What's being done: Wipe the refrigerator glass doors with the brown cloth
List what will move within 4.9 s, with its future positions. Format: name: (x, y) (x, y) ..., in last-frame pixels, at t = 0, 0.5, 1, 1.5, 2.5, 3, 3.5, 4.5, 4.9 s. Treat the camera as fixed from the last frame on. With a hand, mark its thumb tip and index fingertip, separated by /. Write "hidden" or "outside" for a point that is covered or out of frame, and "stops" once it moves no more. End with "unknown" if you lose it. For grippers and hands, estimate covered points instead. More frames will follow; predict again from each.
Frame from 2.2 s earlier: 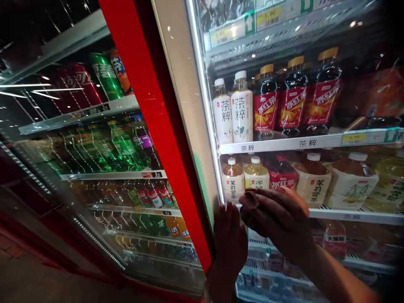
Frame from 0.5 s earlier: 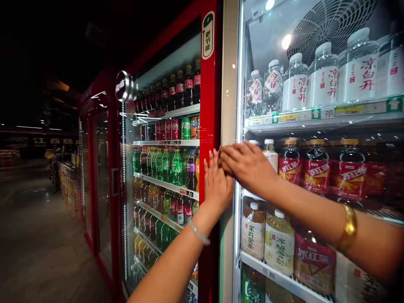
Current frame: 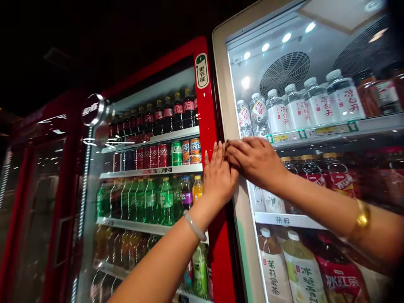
brown cloth: (231, 153) (223, 140) (224, 115) (223, 110) (225, 113) (223, 136) (223, 161) (240, 248) (251, 290)
left hand: (231, 167)/(227, 149) (222, 150)/(222, 131) (214, 109)/(210, 95) (214, 110)/(210, 95) (223, 122)/(220, 102) (223, 144)/(219, 120) (226, 170)/(222, 144) (235, 262)/(230, 227) (240, 300)/(235, 256)
right hand: (232, 160)/(226, 149) (225, 145)/(221, 135) (224, 120)/(222, 115) (225, 113)/(221, 106) (224, 117)/(224, 111) (223, 141)/(222, 133) (224, 166)/(221, 154) (247, 265)/(234, 248) outside/(242, 293)

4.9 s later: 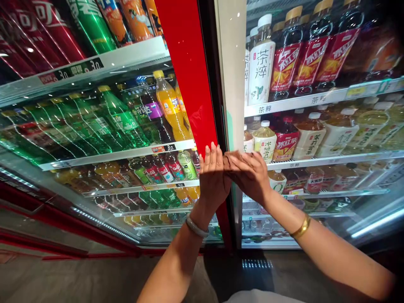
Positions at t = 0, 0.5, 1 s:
brown cloth: (232, 164) (238, 180) (244, 194)
left hand: (225, 171)/(221, 147) (232, 191)/(229, 169) (239, 204)/(238, 185)
right hand: (232, 172)/(225, 168) (237, 187)/(229, 185) (242, 199)/(235, 197)

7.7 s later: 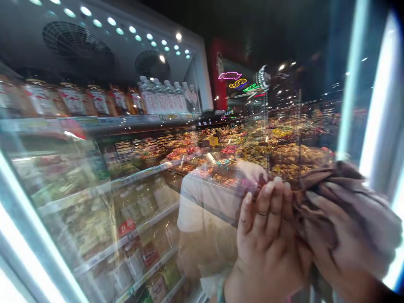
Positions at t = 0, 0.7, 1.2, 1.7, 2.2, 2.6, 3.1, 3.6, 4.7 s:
brown cloth: (335, 198) (291, 184) (274, 177) (262, 134) (258, 102) (248, 90) (255, 72) (246, 57) (185, 38)
white-framed glass refrigerator door: (202, 194) (196, 200) (188, 197) stops
left hand: (298, 238)/(289, 194) (250, 206)/(255, 177) (247, 194)/(247, 167) (231, 164)/(232, 136) (229, 129)/(227, 102) (234, 101)/(227, 77) (234, 83)/(227, 56) (219, 75)/(215, 47) unknown
right hand: (307, 217)/(320, 200) (283, 193)/(283, 180) (269, 184)/(268, 173) (258, 146)/(256, 135) (254, 116)/(250, 103) (252, 101)/(244, 90) (255, 85)/(249, 70) (244, 71)/(236, 57) (179, 54)/(169, 50)

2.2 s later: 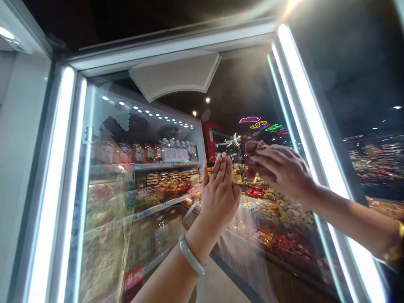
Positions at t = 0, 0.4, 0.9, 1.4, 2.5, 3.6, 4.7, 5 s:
brown cloth: (258, 157) (248, 147) (252, 134) (243, 125) (198, 121) (164, 125) (139, 144) (137, 140)
left hand: (232, 180)/(229, 157) (235, 157)/(230, 138) (234, 143)/(229, 125) (222, 138)/(220, 120) unknown
right hand: (256, 168)/(250, 158) (252, 156)/(244, 147) (254, 143)/(247, 132) (243, 133)/(236, 125) (193, 130)/(188, 127) (160, 133)/(161, 129) (134, 150)/(137, 146) (132, 145)/(134, 137)

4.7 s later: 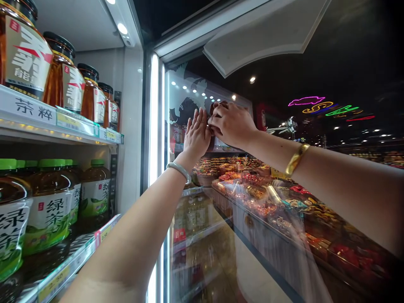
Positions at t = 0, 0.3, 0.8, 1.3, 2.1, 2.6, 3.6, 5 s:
brown cloth: (215, 120) (214, 116) (206, 122) (213, 122) (207, 160) (209, 175) (229, 199) (325, 246)
left hand: (206, 128)/(207, 110) (202, 131)/(203, 112) (195, 139)/(196, 122) (193, 153)/(192, 135) (199, 172)/(197, 153) (201, 186)/(196, 167) (209, 213)/(206, 193) (284, 262)/(273, 229)
right hand: (213, 125)/(211, 122) (212, 120)/(209, 114) (203, 127)/(198, 120) (215, 130)/(209, 126) (204, 171)/(197, 167) (210, 189)/(205, 184) (223, 221)/(219, 213) (312, 266)/(304, 254)

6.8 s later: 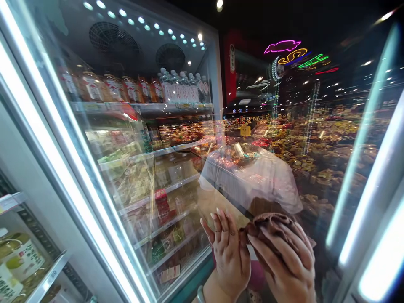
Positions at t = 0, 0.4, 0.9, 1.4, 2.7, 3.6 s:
brown cloth: (278, 231) (305, 229) (327, 249) (306, 261) (259, 255) (233, 257)
left hand: (233, 240)/(230, 216) (266, 253)/(264, 224) (294, 275)/(289, 238) (270, 274)/(271, 242) (230, 277)/(229, 251) (200, 270)/(197, 248)
right hand: (262, 245)/(256, 239) (277, 237)/(279, 236) (293, 254)/(299, 256) (283, 270)/(285, 272) (240, 264)/(235, 261) (216, 263)/(212, 261)

